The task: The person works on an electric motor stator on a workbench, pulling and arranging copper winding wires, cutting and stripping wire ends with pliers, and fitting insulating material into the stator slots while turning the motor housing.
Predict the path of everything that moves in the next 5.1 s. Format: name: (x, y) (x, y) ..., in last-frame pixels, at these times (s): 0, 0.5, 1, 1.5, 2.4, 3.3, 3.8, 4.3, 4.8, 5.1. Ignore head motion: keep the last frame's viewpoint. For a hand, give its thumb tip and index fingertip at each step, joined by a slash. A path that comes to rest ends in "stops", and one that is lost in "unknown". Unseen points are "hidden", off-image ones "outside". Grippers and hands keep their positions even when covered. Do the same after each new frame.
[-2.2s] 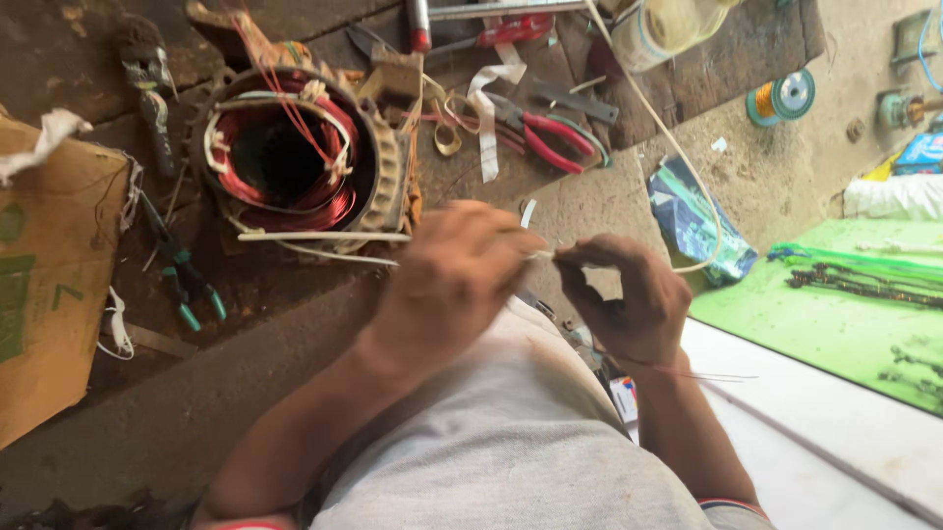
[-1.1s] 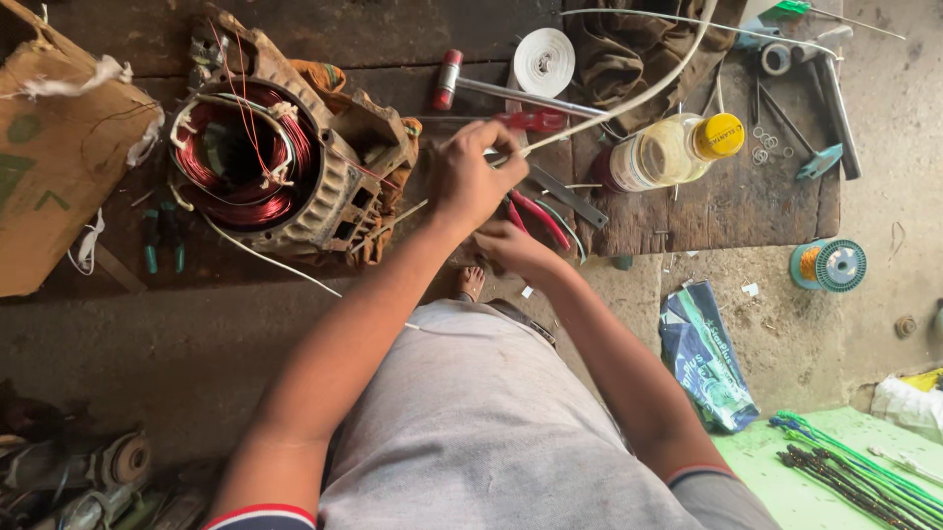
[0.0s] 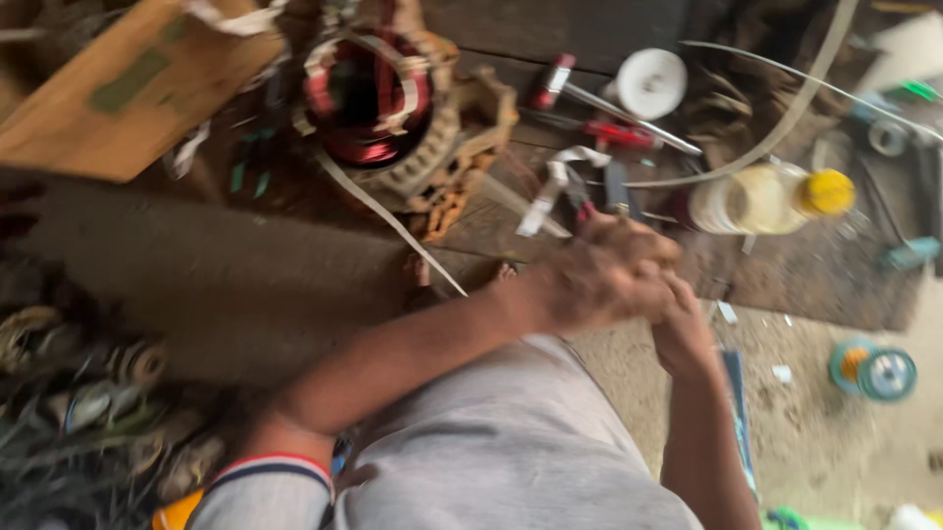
brass-handled scissors: (619, 206) (614, 226) stops
cream insulating sleeve piece: (523, 203) (871, 337) outside outside (808, 373) (562, 321) (430, 275) (438, 287) (412, 273) (415, 270)
left hand: (650, 299)/(657, 301) (510, 364)/(530, 349) (673, 365)/(709, 347) (678, 360)/(714, 345) (472, 275)/(486, 234) (367, 213)/(359, 197) (369, 247)/(363, 233) (361, 255)/(356, 236) (364, 239)/(353, 222) (362, 236)/(353, 214)
right hand: (645, 285)/(631, 274) (829, 362)/(811, 352) (807, 378)/(819, 356) (805, 373)/(809, 354) (650, 328)/(668, 313) (523, 301)/(525, 282) (458, 285)/(462, 276) (418, 268)/(418, 265) (414, 279)/(425, 276) (421, 288)/(443, 255)

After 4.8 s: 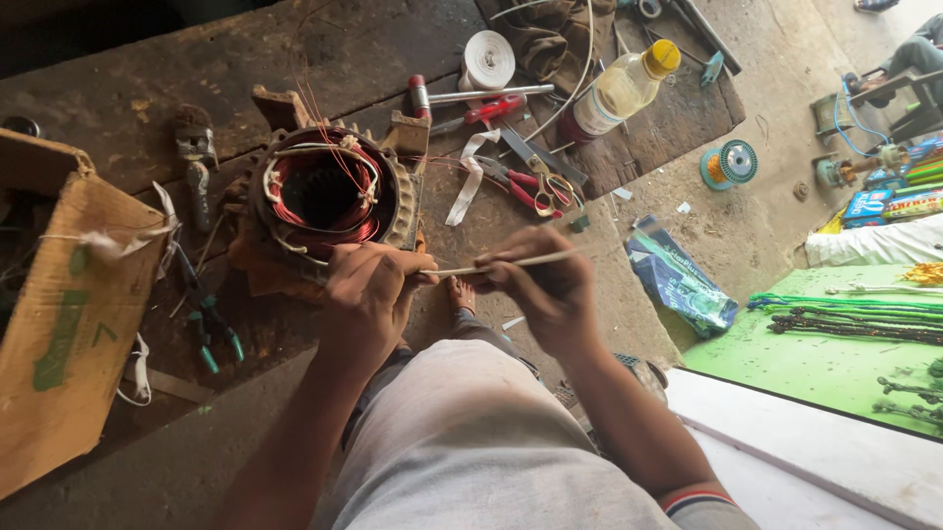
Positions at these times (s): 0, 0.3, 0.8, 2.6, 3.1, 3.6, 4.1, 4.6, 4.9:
cream insulating sleeve piece: (494, 266) (497, 261) (508, 257) (444, 293) (416, 298) (358, 280) (228, 311) (198, 330) (207, 320)
left hand: (435, 273)/(424, 264) (429, 273)/(419, 258) (433, 271)/(421, 258) (660, 411)/(693, 388) (543, 364)/(555, 353) (473, 337)/(475, 325) (352, 324)/(359, 305) (395, 293)/(378, 295) (388, 272)/(372, 282)
right hand: (497, 270)/(503, 262) (515, 267)/(513, 233) (607, 255)/(595, 225) unknown

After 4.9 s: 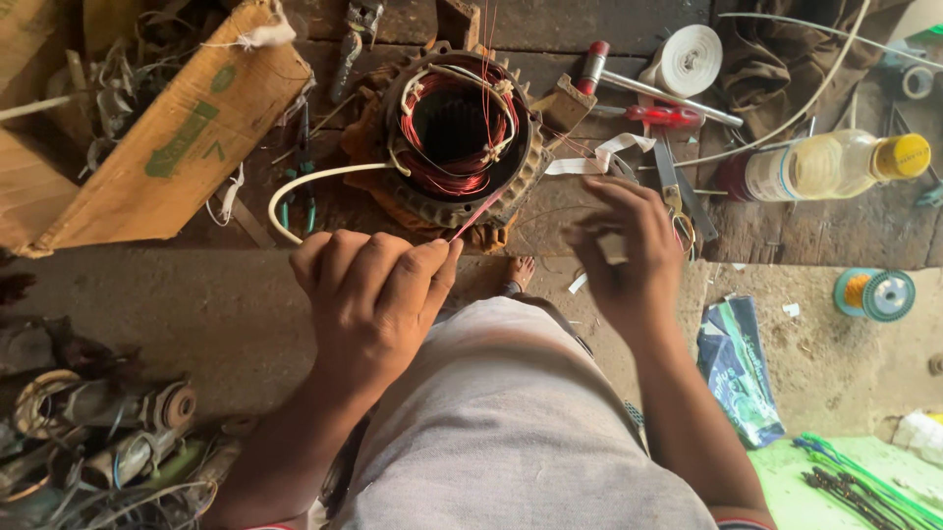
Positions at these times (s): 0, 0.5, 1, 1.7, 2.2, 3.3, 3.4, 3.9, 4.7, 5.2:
long cream insulating sleeve: (813, 100) (813, 100) (813, 100) (813, 100) (813, 100) (813, 100) (813, 100) (813, 100) (813, 100) (917, 124)
cream insulating sleeve piece: (274, 209) (301, 191) (322, 134) (437, 156) (489, 175) (482, 176) (487, 178) stops
long thin pale-green sleeve: (832, 32) (832, 32) (832, 32) (832, 32) (832, 32) (832, 32) (836, 33) (851, 35) (878, 38) (889, 131)
left hand: (458, 248)/(438, 252) (472, 226)/(470, 223) (481, 189)/(481, 190) (518, 173)/(515, 156) (459, 179)/(471, 175) (418, 160)/(465, 181) (423, 173)/(470, 182) (474, 242)/(496, 229) (559, 308)/(577, 292) (587, 210)/(614, 178)
right hand: (571, 229)/(591, 191) (601, 240)/(610, 218) (562, 195)/(561, 172) (577, 204)/(588, 201) (657, 274)/(670, 279) (638, 313)/(646, 313) (649, 308)/(659, 309) (696, 198)/(708, 177) outside (673, 152)/(683, 139)

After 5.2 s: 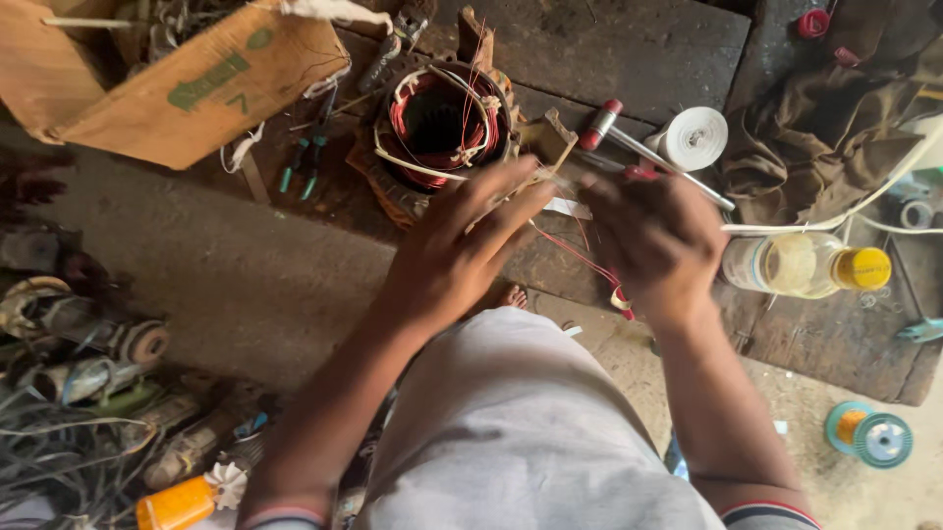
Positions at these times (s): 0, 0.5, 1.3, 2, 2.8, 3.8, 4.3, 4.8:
brass-handled scissors: (644, 261) (644, 261) (644, 261) (655, 270) (658, 277) (655, 266) (644, 246) (644, 246)
long cream insulating sleeve: (832, 224) (742, 257) (777, 265) (839, 264) stops
long thin pale-green sleeve: (803, 224) (724, 219) (743, 233) (800, 205) (847, 182) (814, 246) stops
left hand: (508, 226)/(531, 199) (515, 91)/(520, 104) (549, 182)/(556, 177) (751, 147)/(719, 175) (667, 218)/(658, 212) (666, 224)/(653, 225) (682, 416)/(714, 393) (521, 137)/(518, 135)
right hand: (604, 196)/(610, 183) (608, 216)/(609, 192) (612, 253)/(631, 245) (637, 291)/(654, 280) (639, 300)/(629, 311) (633, 296)/(646, 303) (676, 366)/(663, 356) (551, 257)/(542, 242)

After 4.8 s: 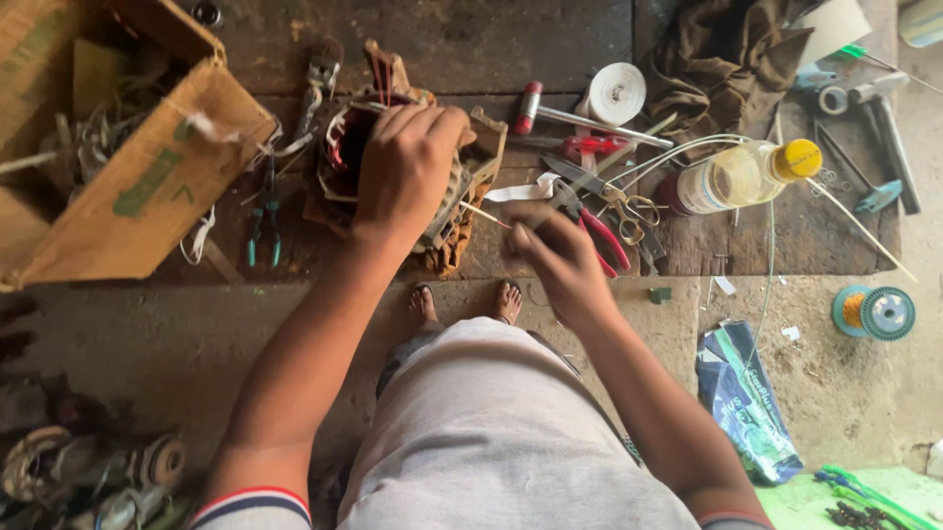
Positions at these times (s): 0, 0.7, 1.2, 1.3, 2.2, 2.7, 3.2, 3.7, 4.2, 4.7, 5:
thin pale-green sleeve piece: hidden (656, 273) outside (929, 465) (916, 507) (868, 486) (749, 362) (682, 239) (651, 226) (454, 135) (454, 127)
left hand: (465, 132)/(461, 131) (442, 140)/(447, 136) (546, 208)/(563, 211) (622, 255)/(632, 261) (754, 383)/(774, 370) (739, 368)/(755, 338) (634, 264)/(634, 252) (534, 170)/(540, 170) (570, 202)/(585, 182) (574, 195)/(575, 185) (541, 180)/(547, 172)
right hand: (528, 231)/(516, 221) (690, 274)/(655, 267) outside (919, 476)/(932, 459) (800, 412)/(827, 415) (758, 384)/(786, 390) (679, 315)/(689, 300) (625, 216)/(625, 204) (655, 224)/(658, 211) (781, 307)/(747, 282) (785, 303)/(742, 281)

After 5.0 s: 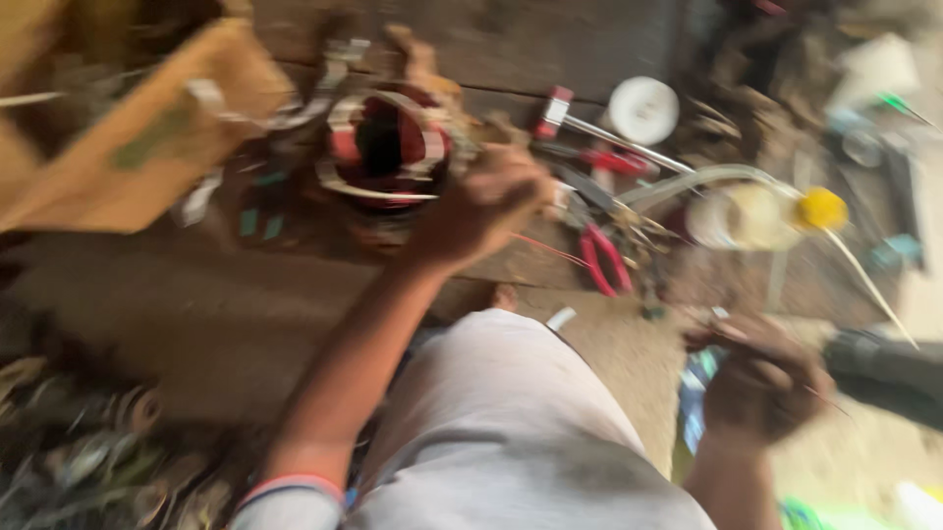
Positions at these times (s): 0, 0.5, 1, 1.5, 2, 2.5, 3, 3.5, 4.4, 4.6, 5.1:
brass-handled scissors: (619, 213) (619, 213) (619, 213) (619, 213) (619, 213) (619, 213) (619, 213) (619, 213) (622, 264) (621, 270) (631, 228)
long cream insulating sleeve: (781, 184) (781, 184) (780, 179) (699, 194) (665, 196) (709, 209) (719, 207) (746, 196) (753, 173) (750, 186) (741, 181)
thin pale-green sleeve piece: (464, 132) (495, 125) (526, 117) (471, 80) (523, 156) (526, 160) stops
short cream insulating sleeve piece: hidden hidden hidden hidden hidden hidden hidden hidden hidden (531, 226) (619, 263)
left hand: (546, 201)/(552, 195) (480, 124)/(480, 116) (488, 121)/(479, 109) (468, 95)/(460, 79) (458, 133)/(460, 131) (465, 133)/(471, 138) (556, 229)/(577, 216) (591, 221)/(588, 217) (615, 207)/(610, 203) (606, 220)/(599, 215) (650, 336)/(651, 347)
right hand: (771, 366)/(732, 336) (638, 241)/(640, 219) (654, 187)/(653, 168) (536, 182)/(531, 158) (490, 168)/(489, 148) (598, 213)/(600, 199) (584, 239)/(592, 225) (644, 237)/(658, 198) (611, 307)/(608, 313) (617, 308)/(614, 318) (654, 293)/(634, 284)

